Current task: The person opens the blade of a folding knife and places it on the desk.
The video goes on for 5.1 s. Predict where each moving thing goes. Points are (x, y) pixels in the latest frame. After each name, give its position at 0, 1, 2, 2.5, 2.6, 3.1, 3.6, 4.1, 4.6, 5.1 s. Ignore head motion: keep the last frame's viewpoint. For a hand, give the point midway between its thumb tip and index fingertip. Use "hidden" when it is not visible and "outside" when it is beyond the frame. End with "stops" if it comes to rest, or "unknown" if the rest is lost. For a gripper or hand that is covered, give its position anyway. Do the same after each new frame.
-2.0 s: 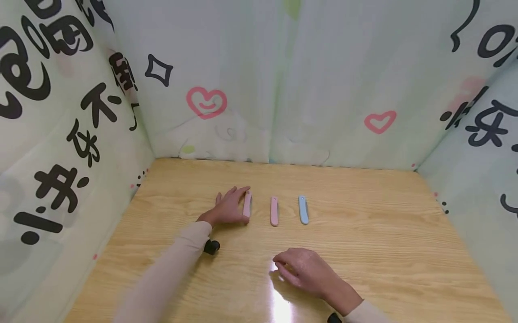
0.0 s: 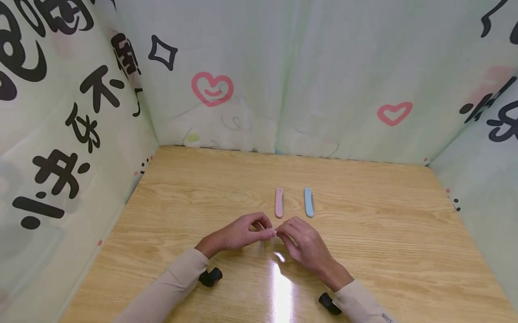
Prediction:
pink folding knife: (273, 232) (271, 233) (271, 238) (279, 245) (279, 248) (281, 253) (282, 244) (281, 239) (272, 236) (257, 206)
left hand: (279, 229) (280, 227) (276, 218) (281, 236) (280, 239) (275, 247) (274, 246) (278, 249) (269, 243) (263, 215)
right hand: (283, 232) (290, 225) (290, 229) (295, 231) (294, 232) (295, 232) (300, 225) (299, 223) (299, 221) (294, 229)

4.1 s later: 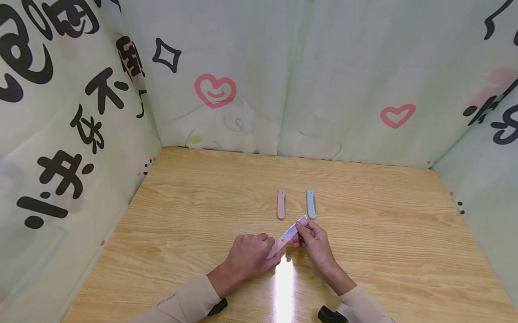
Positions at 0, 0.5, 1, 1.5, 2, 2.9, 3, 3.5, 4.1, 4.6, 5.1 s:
pink folding knife: (282, 240) (274, 238) (259, 207) (255, 198) (255, 191) stops
pink folding knife: (281, 205) (281, 205) (281, 205) (281, 205) (281, 205) (281, 205) (281, 205) (281, 204) (280, 207) (281, 224) (287, 223)
left hand: (280, 251) (271, 245) (265, 217) (262, 205) (260, 200) (278, 194) (282, 197) (290, 201) (292, 205) (291, 225) (291, 223)
right hand: (301, 225) (301, 223) (296, 231) (290, 243) (289, 242) (292, 245) (293, 244) (293, 245) (295, 239) (296, 228) (294, 229)

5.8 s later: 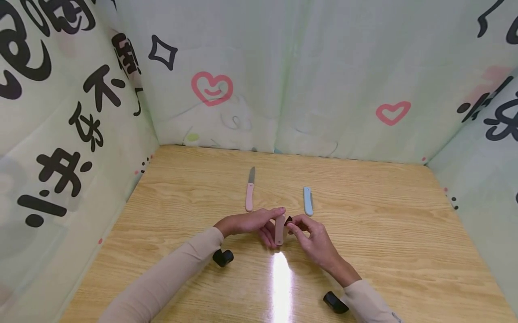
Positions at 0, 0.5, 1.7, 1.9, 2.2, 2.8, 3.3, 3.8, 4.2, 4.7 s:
pink folding knife: (280, 231) (278, 232) (281, 240) (283, 239) (288, 240) (289, 238) (289, 232) (290, 229) (291, 221) (286, 204)
left hand: (293, 220) (288, 223) (277, 222) (279, 222) (282, 232) (282, 237) (286, 237) (288, 238) (293, 236) (294, 232)
right hand: (294, 225) (297, 224) (305, 221) (308, 219) (310, 218) (311, 218) (314, 215) (311, 213) (301, 215) (293, 202)

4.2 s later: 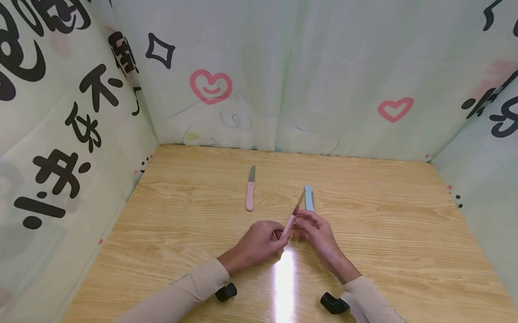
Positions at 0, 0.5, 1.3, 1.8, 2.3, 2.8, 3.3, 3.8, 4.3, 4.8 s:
pink folding knife: (291, 221) (286, 204) (273, 191) stops
blue folding knife: (309, 199) (309, 199) (309, 199) (309, 199) (308, 200) (307, 200) (313, 204) (303, 210) (291, 227) (285, 227)
left hand: (294, 236) (295, 232) (291, 252) (290, 252) (288, 249) (286, 249) (287, 250) (290, 237) (297, 234) (294, 225)
right hand: (302, 214) (294, 201) (280, 189) (280, 188) (296, 180) (313, 190) (316, 195) (311, 197) (299, 214) (297, 218)

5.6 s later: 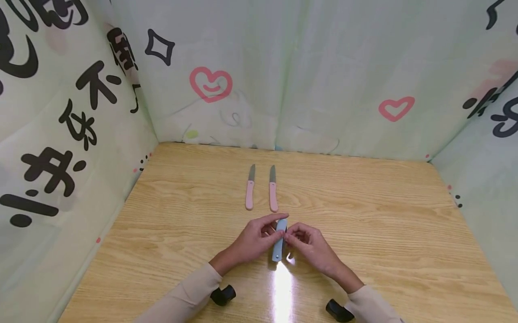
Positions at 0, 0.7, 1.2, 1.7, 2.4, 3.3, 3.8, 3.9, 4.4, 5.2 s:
blue folding knife: (279, 240) (276, 246) (275, 250) (275, 246) (280, 254) (285, 240) (287, 235) (288, 235) (293, 226) (290, 224)
left hand: (292, 223) (287, 228) (288, 232) (282, 223) (286, 248) (284, 242) (288, 243) (288, 246) (296, 242) (297, 237)
right hand: (291, 234) (290, 242) (287, 240) (295, 237) (296, 237) (303, 220) (307, 214) (308, 213) (303, 208) (297, 219)

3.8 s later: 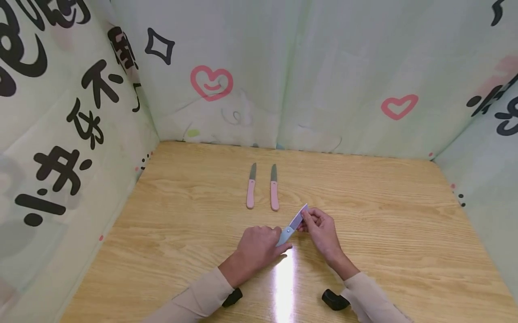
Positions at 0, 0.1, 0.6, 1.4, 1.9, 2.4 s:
blue folding knife: (287, 233) (288, 234) (293, 225) (290, 223) (294, 214) (296, 192)
left hand: (288, 242) (288, 245) (296, 241) (297, 236) (295, 234) (293, 232)
right hand: (307, 212) (308, 212) (303, 207) (297, 218) (301, 209) (304, 188)

